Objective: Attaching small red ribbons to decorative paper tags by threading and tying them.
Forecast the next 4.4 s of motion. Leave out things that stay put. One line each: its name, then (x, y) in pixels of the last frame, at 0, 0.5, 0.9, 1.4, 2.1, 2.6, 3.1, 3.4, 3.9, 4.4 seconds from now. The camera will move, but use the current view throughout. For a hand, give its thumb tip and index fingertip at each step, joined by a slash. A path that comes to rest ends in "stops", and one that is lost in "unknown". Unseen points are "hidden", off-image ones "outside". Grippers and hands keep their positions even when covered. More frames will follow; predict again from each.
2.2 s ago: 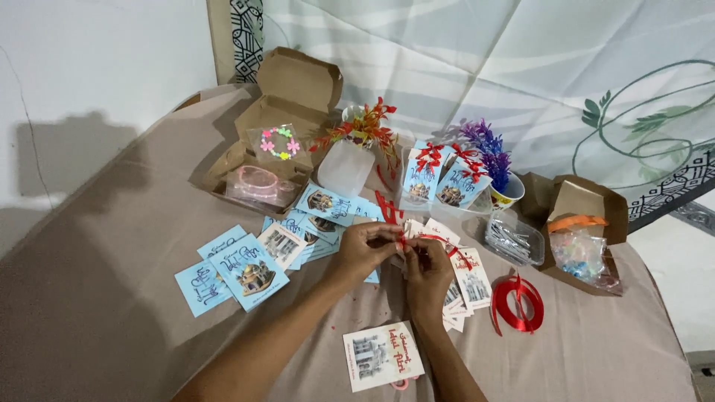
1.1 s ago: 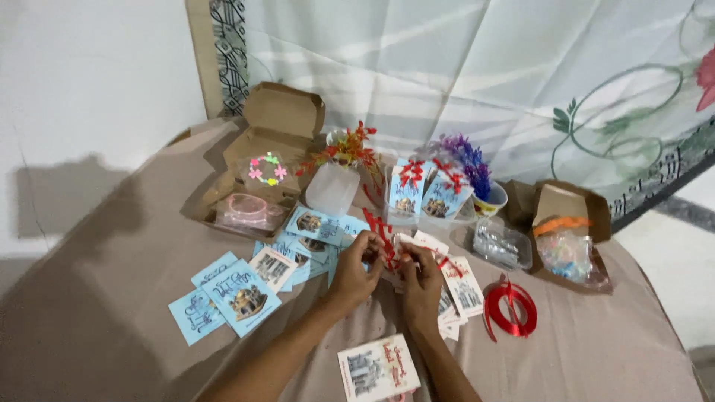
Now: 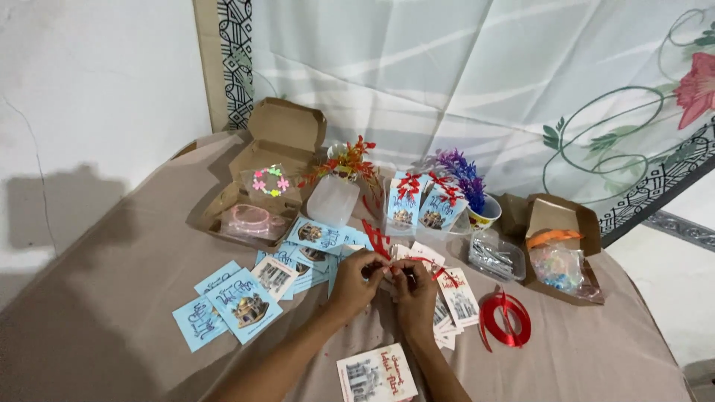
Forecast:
right hand: (398, 270)/(393, 265) (397, 269)/(394, 266) (396, 266)/(394, 263) (395, 269)/(393, 265) (401, 274)/(396, 273) (411, 262)/(408, 257) (399, 265)/(396, 265) (397, 269)/(406, 254) (394, 270)/(394, 263) (391, 269)/(392, 259)

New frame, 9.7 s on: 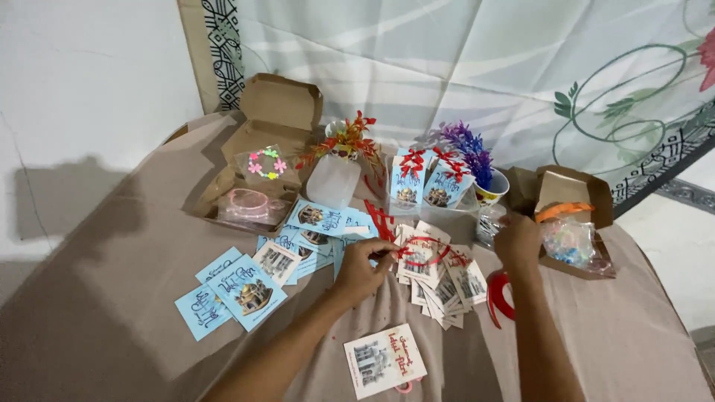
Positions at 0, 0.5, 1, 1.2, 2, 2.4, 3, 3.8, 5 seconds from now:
small red ribbon bow: (400, 252) (403, 280) (403, 280) (403, 280) (403, 280) (403, 280) (403, 280) hidden hidden
silver twist tie: hidden hidden (520, 197) (517, 209) (487, 215) (469, 219) (404, 243) hidden hidden
blue paper tag with mosque picture: (347, 255) (347, 255) (347, 255) (347, 255) (347, 255) (350, 261) (370, 267) (390, 266) (372, 293)
left hand: (396, 254)/(401, 252) (401, 273)/(403, 276) (395, 270)/(402, 271) (393, 259)/(398, 262) (352, 264)/(340, 236) (353, 238)/(349, 237) (388, 246)/(381, 220) (397, 244)/(391, 224) (385, 249)/(380, 242)
right hand: (502, 233)/(498, 225) (508, 230)/(505, 236) (525, 218)/(527, 214) (530, 225)/(528, 221) (539, 222)/(544, 219) (471, 221)/(469, 216) (419, 235)/(405, 236) (404, 232)/(402, 241) (408, 269)/(401, 268)

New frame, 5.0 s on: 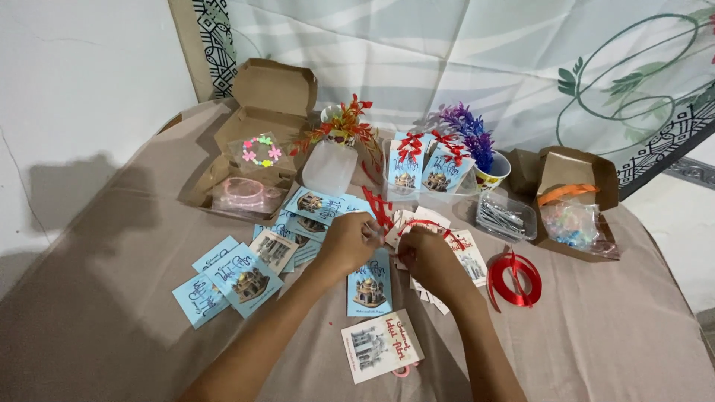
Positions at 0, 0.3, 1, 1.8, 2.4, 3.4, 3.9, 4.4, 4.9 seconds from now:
small red ribbon bow: hidden (394, 234) (397, 230) (388, 214) (393, 216) (397, 218) (396, 231) (404, 243) (406, 243)
silver twist tie: hidden hidden (401, 209) (403, 211) (397, 211) (399, 214) (396, 217) (399, 223) (398, 226)
left hand: (383, 237)/(378, 231) (390, 228)/(391, 220) (394, 227)/(394, 213) (379, 217)/(378, 196) (384, 217)/(386, 197) (390, 219)/(388, 199) (389, 229)/(388, 206) (396, 244)/(397, 216) (394, 242)/(401, 215)
right hand: (406, 257)/(399, 256) (398, 231)/(394, 234) (405, 222)/(400, 222) (408, 226)/(416, 208) (395, 231)/(393, 233) (395, 226)/(391, 230) (401, 233)/(398, 225) (405, 230)/(404, 221) (402, 228)/(399, 228)

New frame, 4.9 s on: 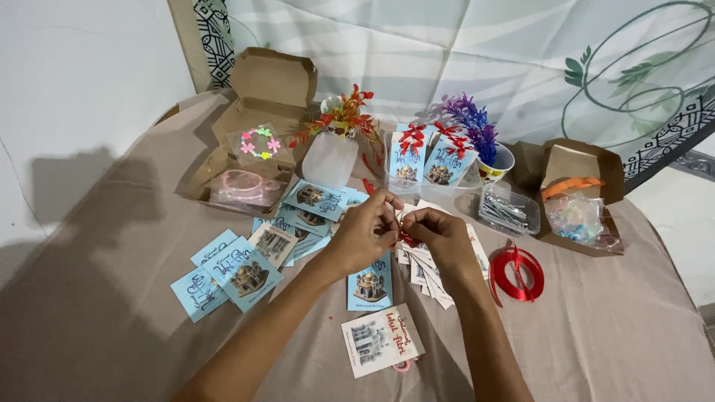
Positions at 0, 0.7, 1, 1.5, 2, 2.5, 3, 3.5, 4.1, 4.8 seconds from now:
small red ribbon bow: (407, 238) (403, 231) (408, 233) (411, 230) (408, 233) (408, 230) (409, 231) (411, 232) (398, 245) (393, 244)
blue paper tag with mosque picture: (369, 276) (369, 276) (369, 276) (369, 276) (369, 276) (369, 276) (369, 276) (369, 276) (366, 275) (397, 242)
left hand: (394, 236)/(402, 209) (395, 235)/(399, 205) (402, 231)/(404, 203) (400, 225)/(398, 204) (403, 228)/(398, 209) (399, 227)/(399, 212) (406, 230)/(404, 215) (407, 238)/(401, 209) (354, 267)/(358, 236) (387, 237)/(392, 207)
right hand: (403, 223)/(400, 222) (399, 229)/(398, 225) (407, 221)/(406, 221) (411, 213)/(412, 215) (408, 217)/(408, 218) (409, 213)/(405, 218) (416, 218)/(408, 222) (418, 219)/(410, 225) (399, 234)/(397, 240) (398, 237)/(394, 242)

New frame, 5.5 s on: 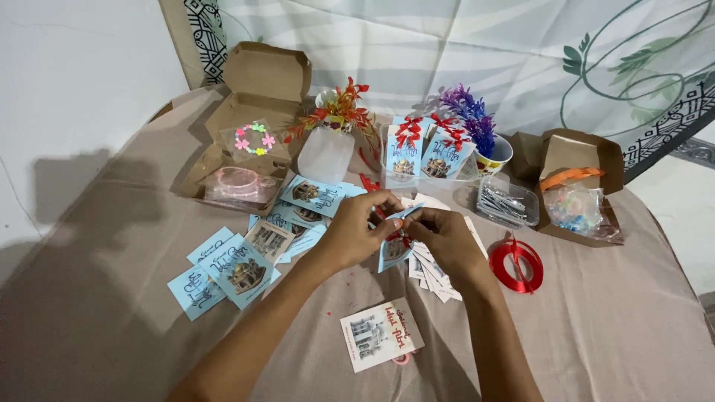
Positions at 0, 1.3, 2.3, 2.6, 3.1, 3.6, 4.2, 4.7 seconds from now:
right hand: (402, 222)/(395, 229) (403, 221)/(397, 225) (406, 219)/(399, 220) (403, 218)/(397, 219) (403, 215)/(399, 217) (403, 218)/(400, 221) (415, 216)/(411, 216) (413, 211)/(409, 213)

